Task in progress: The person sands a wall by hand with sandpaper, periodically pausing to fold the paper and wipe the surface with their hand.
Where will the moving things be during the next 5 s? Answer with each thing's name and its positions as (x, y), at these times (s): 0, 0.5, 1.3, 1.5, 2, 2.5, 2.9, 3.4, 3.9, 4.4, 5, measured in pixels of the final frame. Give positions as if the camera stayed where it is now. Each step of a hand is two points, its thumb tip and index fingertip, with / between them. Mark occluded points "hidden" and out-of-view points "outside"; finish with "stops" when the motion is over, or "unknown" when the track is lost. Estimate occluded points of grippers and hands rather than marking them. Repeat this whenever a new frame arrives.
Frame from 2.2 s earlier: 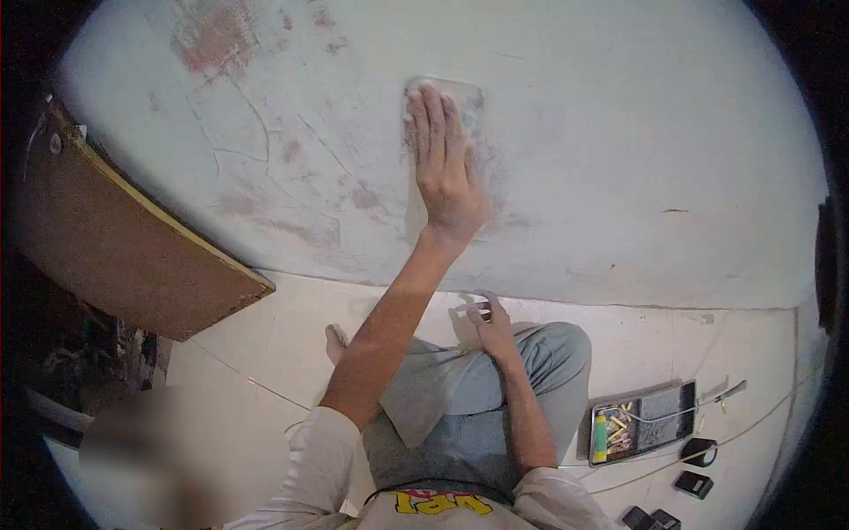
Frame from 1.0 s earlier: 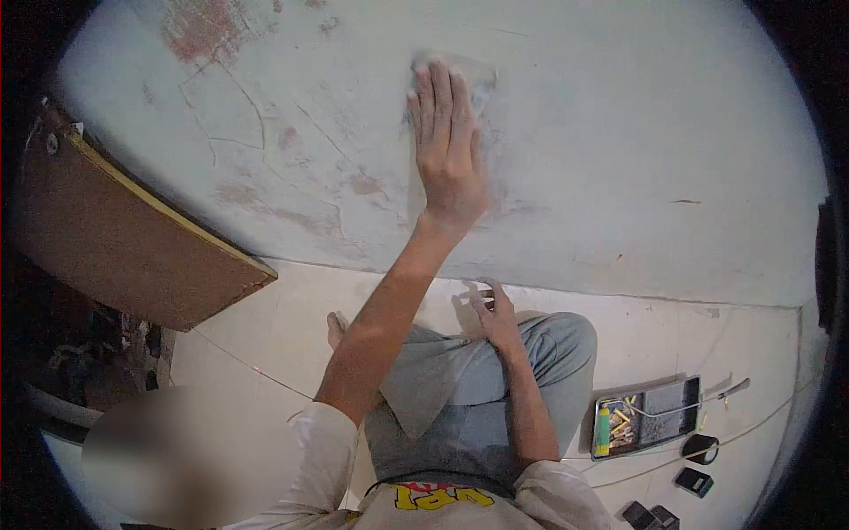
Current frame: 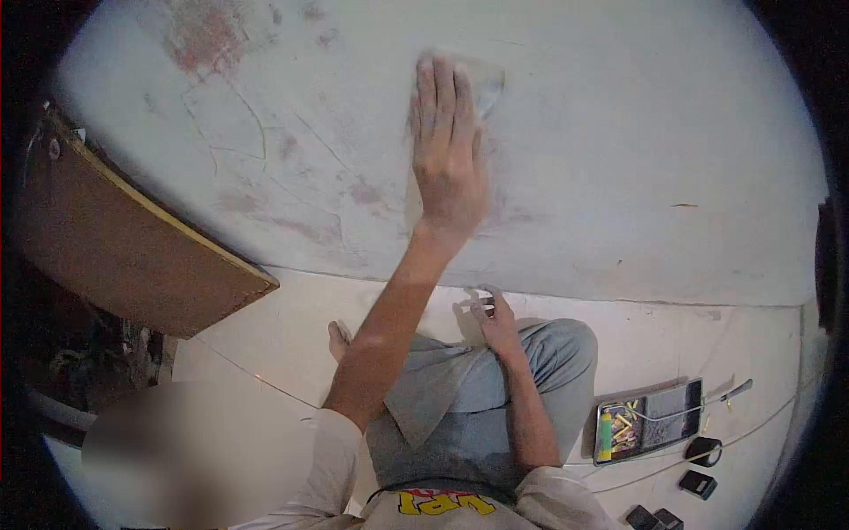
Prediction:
folded sandpaper: (458, 90) (468, 164) (474, 128) (474, 226) (471, 182) (461, 116) (466, 195) (474, 224) (473, 200) (478, 135) (463, 140)
left hand: (476, 135)/(461, 85) (481, 188)/(472, 149) (489, 157)/(474, 111) (483, 238)/(475, 204) (485, 203)/(474, 164) (478, 150)/(458, 104) (475, 206)/(468, 172) (478, 237)/(475, 204) (481, 220)/(474, 186) (501, 163)/(488, 117) (484, 168)/(468, 124)
right hand: (474, 302)/(482, 284) (475, 303)/(487, 281) (477, 303)/(488, 281) (476, 302)/(488, 282) (474, 303)/(486, 282) (474, 302)/(484, 283) (473, 302)/(484, 282) (475, 303)/(484, 283) (474, 302)/(484, 284) (477, 302)/(484, 287) (540, 275)/(502, 263)

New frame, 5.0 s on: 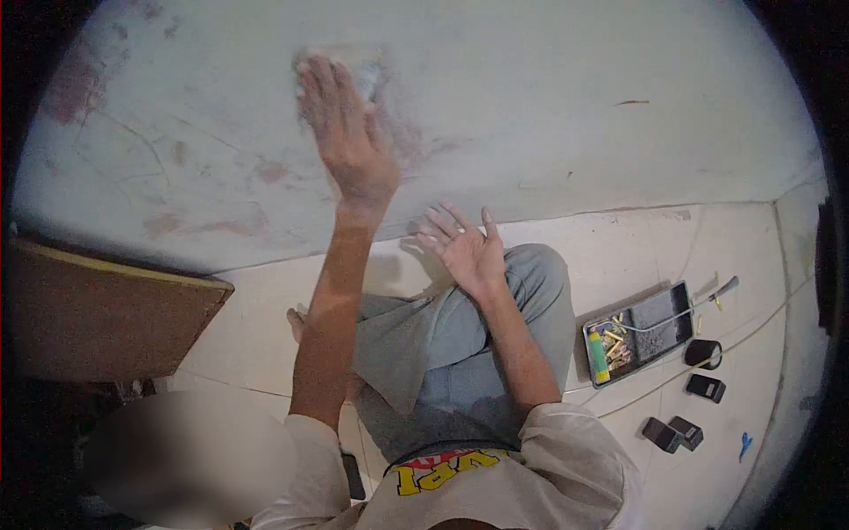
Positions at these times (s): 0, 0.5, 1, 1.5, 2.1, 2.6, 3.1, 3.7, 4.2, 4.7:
folded sandpaper: (342, 79) (346, 73) (363, 100) (381, 135) (367, 131) (376, 159) (375, 157) (383, 155) (354, 103) (331, 70)
left hand: (376, 104)/(343, 61) (377, 105)/(345, 60) (383, 130)/(360, 89) (399, 153)/(377, 115) (385, 147)/(361, 108) (390, 171)/(372, 136) (394, 166)/(370, 132) (397, 167)/(379, 133) (377, 124)/(348, 84) (362, 98)/(327, 55)
right hand: (483, 205)/(437, 202) (454, 222)/(439, 223) stops

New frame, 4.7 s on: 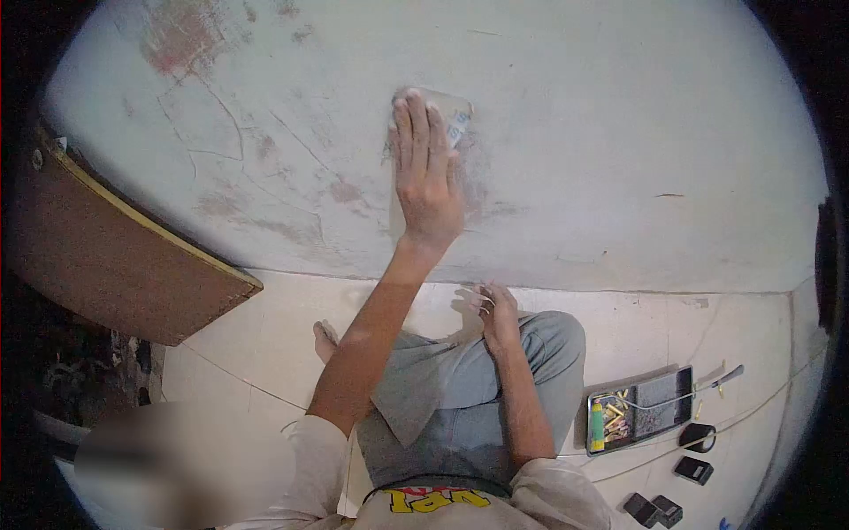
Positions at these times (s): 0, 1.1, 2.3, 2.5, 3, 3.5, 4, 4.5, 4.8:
folded sandpaper: (432, 122) (443, 136) (448, 156) (445, 142) (451, 122) (444, 139) (449, 187) (459, 215) (451, 142)
left hand: (451, 153)/(434, 109) (460, 164)/(444, 121) (466, 180)/(449, 139) (462, 169)/(443, 127) (467, 158)/(447, 110) (460, 172)/(443, 127) (464, 206)/(449, 168) (468, 231)/(459, 195) (468, 171)/(451, 128)

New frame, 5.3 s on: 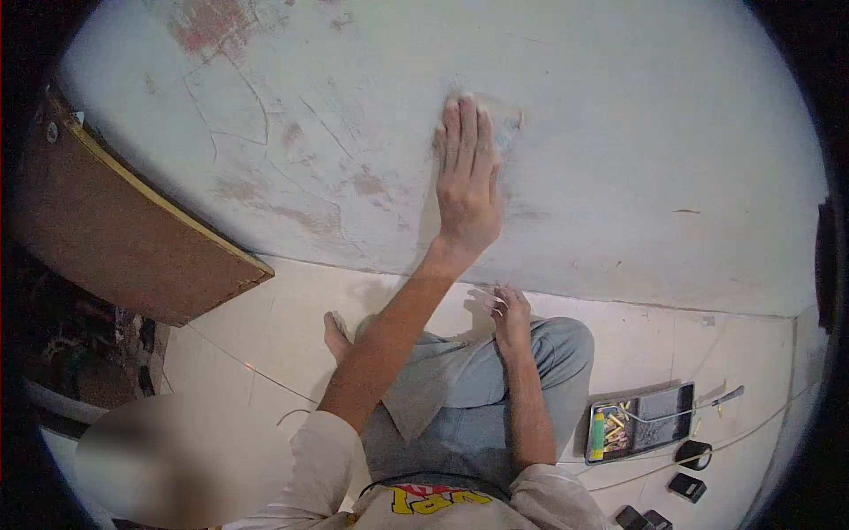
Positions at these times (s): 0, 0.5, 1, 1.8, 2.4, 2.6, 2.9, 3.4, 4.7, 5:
folded sandpaper: (480, 127) (483, 137) (480, 127) (477, 201) (481, 217) (481, 152) (477, 191) (475, 161) (461, 215) (457, 148)
left hand: (498, 166)/(484, 117) (491, 174)/(482, 129) (491, 167)/(480, 120) (483, 218)/(478, 181) (489, 224)/(482, 188) (490, 178)/(481, 135) (482, 207)/(476, 170) (487, 184)/(476, 143) (469, 227)/(460, 193) (468, 178)/(454, 135)

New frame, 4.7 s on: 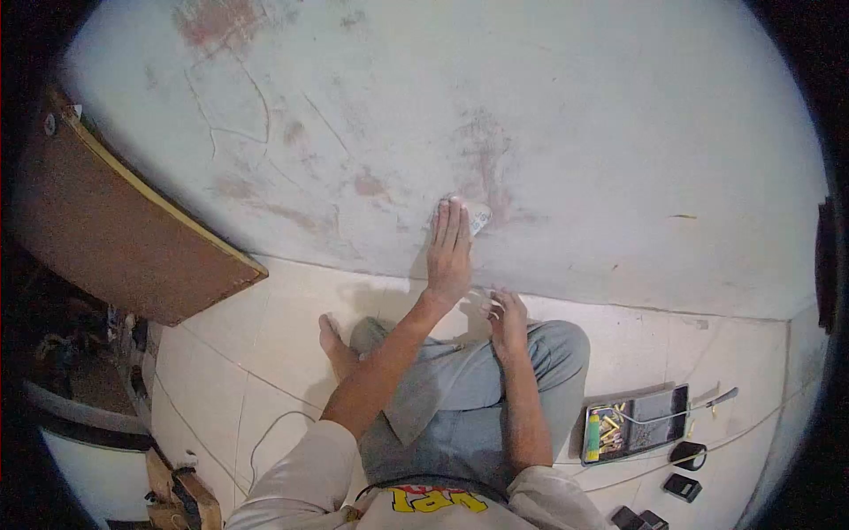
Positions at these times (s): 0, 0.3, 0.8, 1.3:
folded sandpaper: (462, 217) (461, 151) (462, 183) (458, 205)
left hand: (469, 230)/(461, 196) (471, 181)/(459, 138) (471, 200)/(461, 162) (468, 219)/(460, 183)

